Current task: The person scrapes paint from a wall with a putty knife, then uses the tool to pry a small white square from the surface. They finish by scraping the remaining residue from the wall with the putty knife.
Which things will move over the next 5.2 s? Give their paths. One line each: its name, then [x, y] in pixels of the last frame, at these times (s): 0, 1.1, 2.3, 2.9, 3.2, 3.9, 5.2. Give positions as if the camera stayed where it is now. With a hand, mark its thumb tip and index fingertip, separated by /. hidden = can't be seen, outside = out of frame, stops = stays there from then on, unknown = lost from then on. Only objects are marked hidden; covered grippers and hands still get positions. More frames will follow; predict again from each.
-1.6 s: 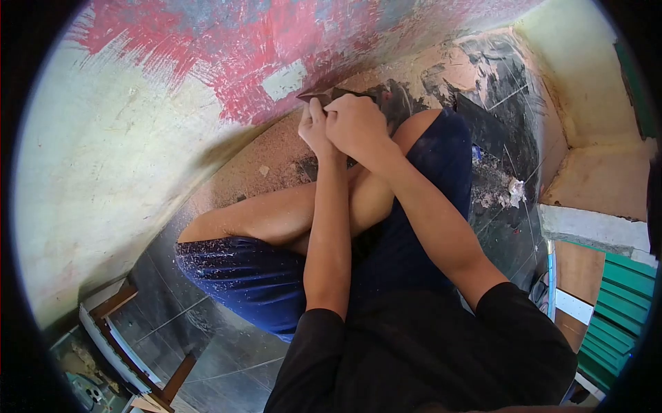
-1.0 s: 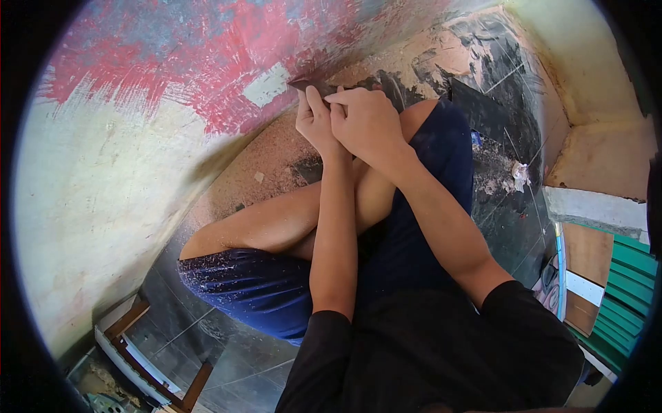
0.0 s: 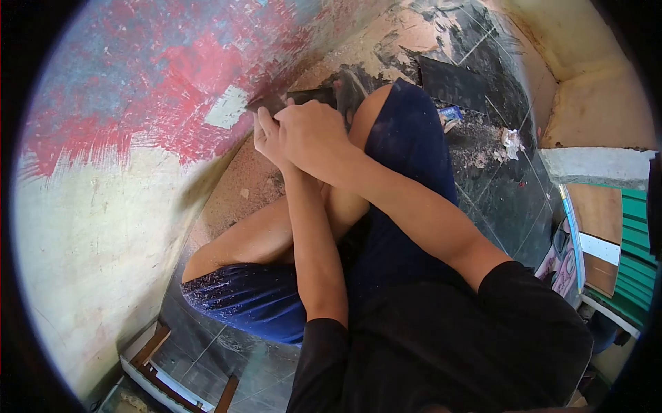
left hand: [265, 104]/[277, 110] [264, 108]/[278, 116] [260, 104]/[274, 116] [260, 101]/[276, 110] [261, 109]/[276, 119] [279, 96]/[286, 109] [264, 111]/[276, 123]
right hand: [271, 126]/[283, 129] [271, 117]/[279, 120] [271, 116]/[289, 119] [276, 115]/[290, 117] [273, 125]/[288, 128] [276, 116]/[284, 111] [273, 129]/[282, 131]

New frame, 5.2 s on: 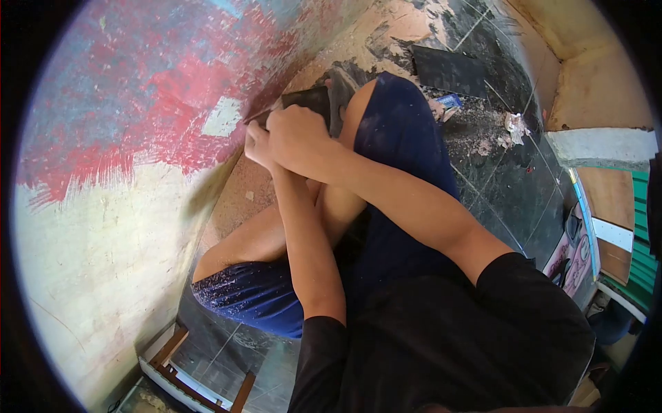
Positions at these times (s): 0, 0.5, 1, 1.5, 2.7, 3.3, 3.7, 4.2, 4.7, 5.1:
putty knife with white handle: [263, 121] [265, 118] [268, 115] [270, 113] [267, 112] [282, 112] [275, 118] [281, 117] stops
left hand: [257, 117]/[270, 128] [260, 107]/[271, 117] [252, 107]/[267, 112] [251, 109]/[262, 107] [249, 111]/[266, 106] [246, 114]/[264, 108] [237, 130]/[255, 117] [242, 122]/[263, 113] stops
right hand: [264, 135]/[274, 136] [265, 126]/[278, 125] [283, 113]/[281, 116] [285, 110]/[280, 110] [279, 115]/[278, 110] [264, 120]/[271, 115] [244, 135]/[260, 132] [252, 127]/[265, 124] stops

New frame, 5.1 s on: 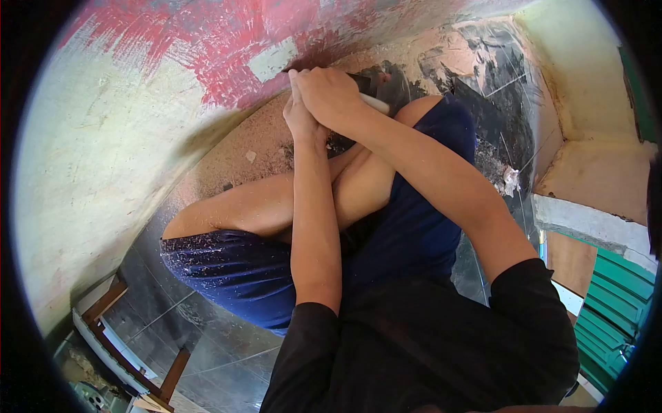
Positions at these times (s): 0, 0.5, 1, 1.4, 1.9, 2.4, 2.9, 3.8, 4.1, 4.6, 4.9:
putty knife with white handle: [336, 88] [338, 86] [341, 83] [335, 87] [334, 87] [328, 92] [325, 92] [317, 95] [336, 89] [336, 89] [329, 90]
left hand: [289, 73]/[311, 74] [295, 72]/[311, 73] [294, 69]/[315, 72] [290, 73]/[310, 76] [287, 75]/[309, 77] [280, 79]/[303, 80] [278, 79]/[299, 80] [271, 83]/[295, 80] [292, 73]/[311, 77] [290, 73]/[306, 77] [285, 75]/[302, 77]
right hand: [304, 85]/[309, 86] [311, 83]/[316, 85] [310, 82]/[316, 83] [302, 85]/[310, 88] [304, 87]/[311, 90] [297, 91]/[304, 94] [295, 91]/[302, 94] [284, 96]/[291, 100] [309, 87]/[315, 90] [303, 88]/[310, 91] [298, 86]/[305, 90]

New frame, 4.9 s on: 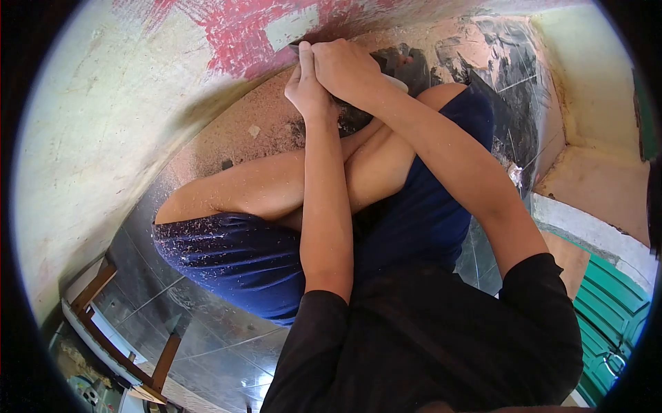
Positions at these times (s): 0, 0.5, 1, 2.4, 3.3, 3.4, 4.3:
putty knife with white handle: [349, 66] [356, 66] [339, 65] [342, 66] [346, 60] [328, 65] [340, 61]
left hand: [303, 46]/[319, 50] [312, 41]/[328, 49] [288, 51]/[306, 52] [295, 46]/[314, 50] [293, 45]/[314, 48] [274, 56]/[299, 54] [290, 49]/[312, 53]
right hand: [316, 58]/[322, 63] [326, 55]/[331, 62] [305, 61]/[313, 65] [311, 57]/[318, 63] [306, 57]/[317, 61] [291, 65]/[301, 66] [305, 61]/[313, 64]

